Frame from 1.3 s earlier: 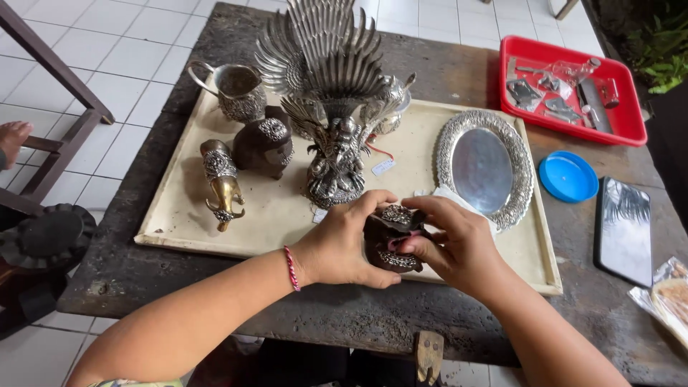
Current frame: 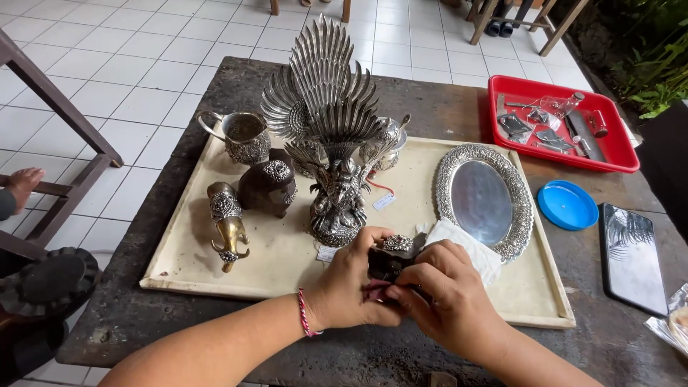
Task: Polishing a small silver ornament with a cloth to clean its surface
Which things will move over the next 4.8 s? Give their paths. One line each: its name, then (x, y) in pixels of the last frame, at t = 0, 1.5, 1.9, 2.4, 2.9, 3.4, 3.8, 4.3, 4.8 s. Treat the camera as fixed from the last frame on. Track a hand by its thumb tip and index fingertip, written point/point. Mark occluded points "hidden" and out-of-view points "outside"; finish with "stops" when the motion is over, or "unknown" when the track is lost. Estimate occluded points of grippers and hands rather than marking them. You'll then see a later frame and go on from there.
dark figurine with scalloped top and silver filigree: (391, 263) (388, 263) (382, 254) (394, 270) (404, 282) (404, 262) (401, 261) (407, 270) (407, 264)
small maroon polishing cloth: (376, 289) (408, 295) (414, 264) (435, 254) (408, 251) (427, 233) (405, 247) (421, 243) (421, 244)
left hand: (400, 319)/(390, 238) (401, 305)/(382, 232) (393, 294)/(373, 225) (395, 309)/(385, 236) (396, 305)/(409, 238) (417, 308)/(393, 235) (425, 295)/(399, 229) (403, 290)/(413, 224) (396, 285)/(407, 224)
right hand: (393, 290)/(403, 283) (407, 289)/(417, 278) (425, 262)/(432, 260) (442, 255)/(447, 254) (422, 267)/(411, 258) (438, 257)/(431, 243) (410, 257)/(408, 248) (425, 260)/(418, 253) (425, 260)/(423, 257)

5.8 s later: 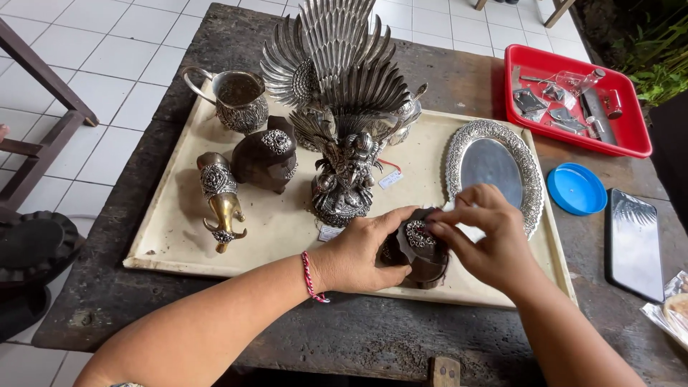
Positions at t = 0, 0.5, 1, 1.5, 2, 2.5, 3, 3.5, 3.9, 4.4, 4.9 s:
small maroon polishing cloth: (434, 224) (419, 229) (420, 233) (420, 238) (431, 231) (424, 243) (423, 238) (419, 215) (421, 217) (435, 221) (433, 233)
right hand: (431, 226)/(432, 222) (414, 227)/(414, 220) (403, 234)/(404, 231) (412, 243)/(410, 235) (421, 243)/(418, 235) (419, 241)/(416, 234) (416, 235)/(414, 227) (419, 216)/(422, 213) (423, 218)/(426, 219) (423, 227)/(422, 216) (429, 226)/(426, 222)

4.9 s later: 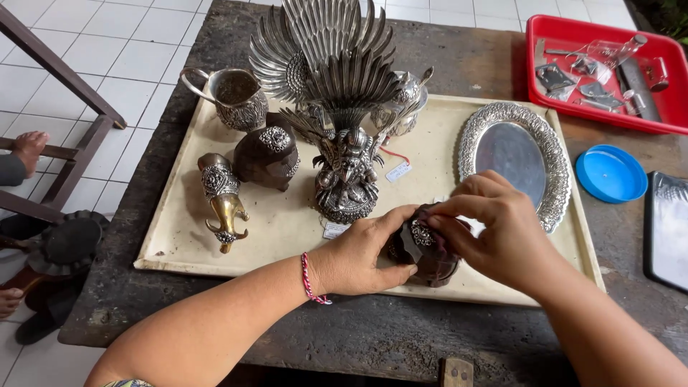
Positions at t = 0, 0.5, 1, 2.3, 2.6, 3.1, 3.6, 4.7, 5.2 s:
small maroon polishing cloth: (439, 229) (451, 251) (442, 258) (438, 241) (448, 254) (447, 244) (435, 247) (439, 254) (427, 261)
right hand: (434, 222)/(431, 217) (446, 232)/(445, 231) (434, 250)/(427, 242) (437, 234)/(433, 233) (443, 237)/(441, 238) (440, 220)/(436, 221) (427, 229)/(422, 221) (432, 239)/(429, 232) (419, 235)/(416, 229)

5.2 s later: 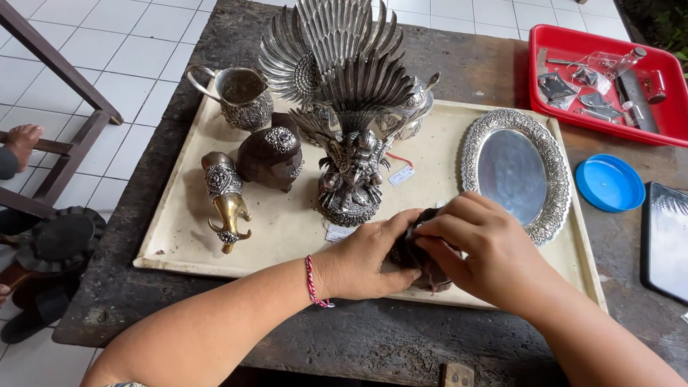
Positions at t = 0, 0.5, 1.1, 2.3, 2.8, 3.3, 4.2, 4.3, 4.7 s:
small maroon polishing cloth: (432, 267) (433, 263) (454, 263) (443, 231) (466, 249) (452, 267) (447, 266) (435, 271) (432, 271)
right hand: (424, 241)/(421, 235) (417, 241)/(418, 239) (443, 245)/(440, 242) (435, 222)/(438, 223) (446, 236)/(452, 240) (445, 253)/(436, 253) (431, 241)/(429, 235) (421, 235)/(419, 232) (418, 235)/(419, 239)

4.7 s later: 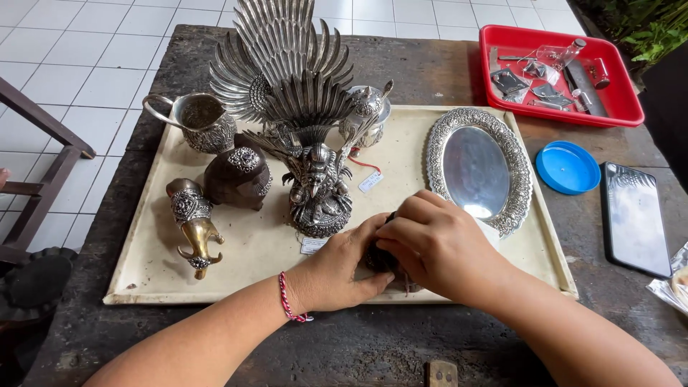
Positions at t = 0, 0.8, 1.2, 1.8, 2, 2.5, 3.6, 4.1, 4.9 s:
small maroon polishing cloth: (401, 273) (404, 276) (415, 271) (410, 278) (412, 279) (412, 284) (418, 278) (404, 280) (416, 245)
right hand: (384, 240)/(386, 243) (387, 240)/(390, 241) (397, 243)/(401, 246) (390, 245)/(411, 254) (392, 243)/(403, 251) (385, 241)/(403, 249) (400, 251)/(401, 250) (389, 246)/(386, 243) (405, 232)/(404, 234)

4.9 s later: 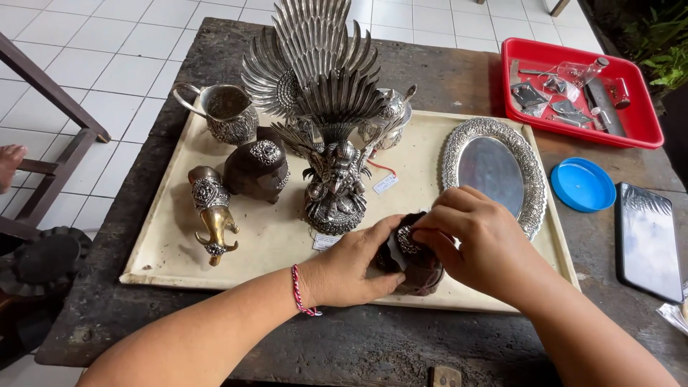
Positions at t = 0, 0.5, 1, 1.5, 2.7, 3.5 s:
small maroon polishing cloth: (430, 249) (428, 244) (445, 263) (440, 275) (434, 271) (426, 279)
right hand: (420, 236)/(418, 238) (415, 224)/(414, 225) (432, 238)/(434, 241) (432, 247)/(435, 249) (420, 254)/(419, 253) (409, 254)/(411, 256)

